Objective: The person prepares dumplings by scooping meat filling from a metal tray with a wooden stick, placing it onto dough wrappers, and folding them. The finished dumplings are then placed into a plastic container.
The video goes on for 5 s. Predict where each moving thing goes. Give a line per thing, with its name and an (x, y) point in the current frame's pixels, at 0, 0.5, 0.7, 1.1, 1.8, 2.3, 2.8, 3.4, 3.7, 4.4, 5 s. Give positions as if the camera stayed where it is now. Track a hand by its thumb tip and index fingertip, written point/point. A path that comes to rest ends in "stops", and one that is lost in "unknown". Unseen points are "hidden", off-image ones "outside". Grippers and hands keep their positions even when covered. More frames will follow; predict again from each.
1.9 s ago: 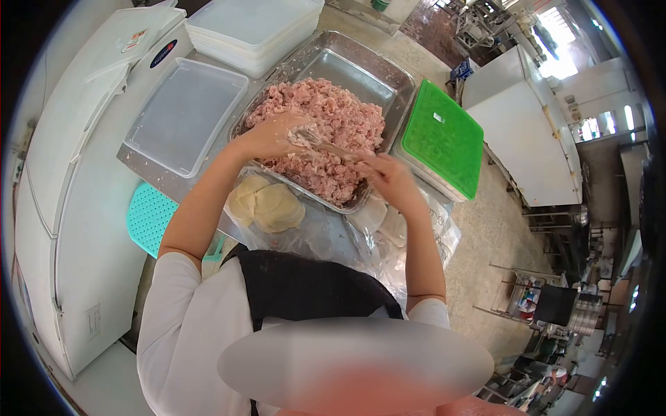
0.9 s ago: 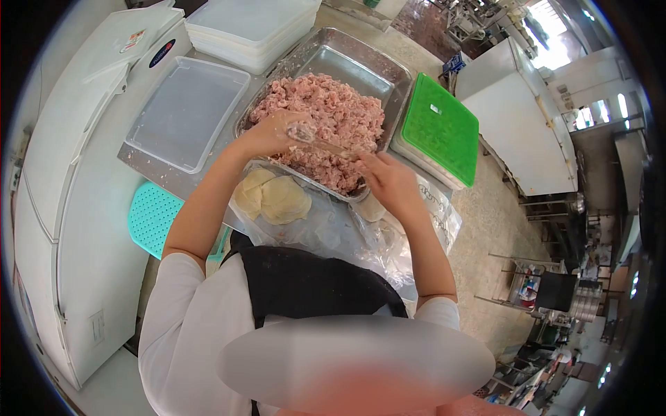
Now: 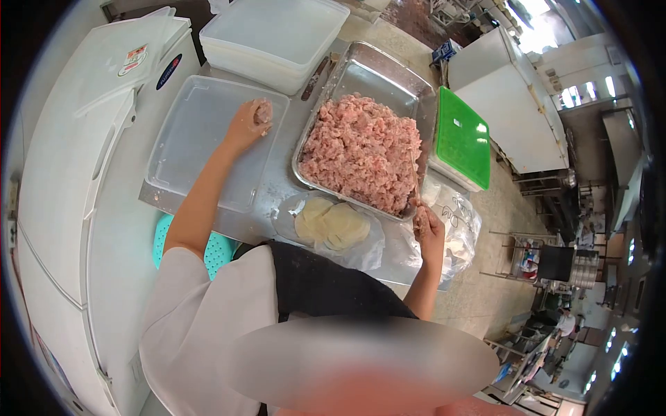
wooden stick: (417, 192) (410, 187) (411, 190) (389, 169) (411, 186) (405, 184) (387, 188) (341, 176) (340, 187) (381, 171) (352, 186)
meat-filled dumpling: (263, 112) (279, 101) (280, 112) (287, 114) stops
round dough wrapper / dumpling: hidden hidden hidden hidden hidden hidden (361, 229) (338, 207) (307, 197) (330, 155) (312, 204)
left hand: (269, 125)/(266, 99) (281, 110)/(271, 85) (279, 123)/(271, 98) (299, 135)/(296, 102) (366, 155)/(350, 121) (374, 155)/(362, 133) (358, 229)/(359, 219) (331, 209)/(331, 202) (301, 195)/(301, 188) (327, 149)/(327, 141) (317, 199)/(320, 196)
right hand: (418, 211)/(412, 203) (414, 215)/(407, 209) (412, 214)/(406, 207) (402, 203)/(405, 187) (424, 218)/(425, 201) (415, 211)/(418, 194) (406, 199)/(406, 199) (358, 185)/(360, 185) (361, 193)/(361, 197) (406, 187)/(405, 182) (369, 194)/(368, 201)

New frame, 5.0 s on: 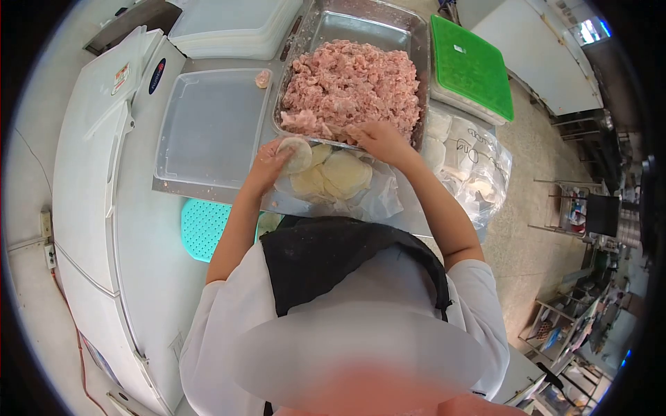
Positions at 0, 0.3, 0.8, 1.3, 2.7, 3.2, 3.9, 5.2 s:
wooden stick: (335, 129) (352, 126) (371, 110) (361, 115) (403, 99) (381, 107) (329, 112) (350, 100)
round dough wrapper / dumpling: (295, 155) (296, 152) (310, 120) (320, 105) (344, 105) (334, 97) (295, 92) (249, 78)
left hand: (297, 149)/(303, 145) (298, 147)/(305, 143) (301, 104)/(311, 99) (284, 76)/(319, 69) (368, 111)/(356, 77) (353, 116)/(348, 94) (299, 117)/(306, 75) (244, 88)/(234, 57)
right hand: (355, 134)/(358, 142) (366, 135)/(377, 139) (378, 122)/(369, 123) (394, 132)/(391, 121) (437, 121)/(433, 110) (405, 126)/(401, 115) (368, 136)/(365, 117) (371, 131)/(375, 124)

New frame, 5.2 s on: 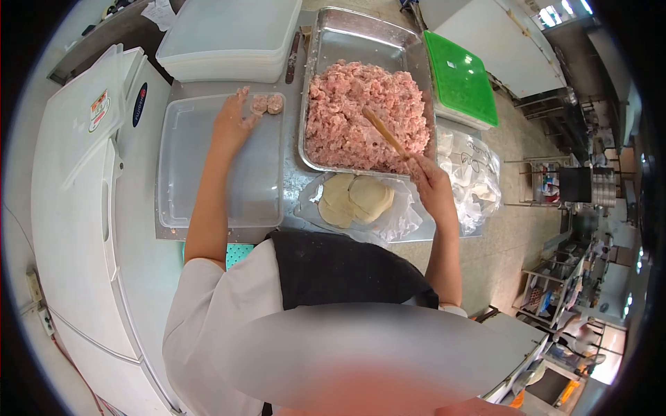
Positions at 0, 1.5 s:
wooden stick: (386, 133) (389, 151)
left hand: (258, 118)/(243, 82) (382, 203)/(380, 196)

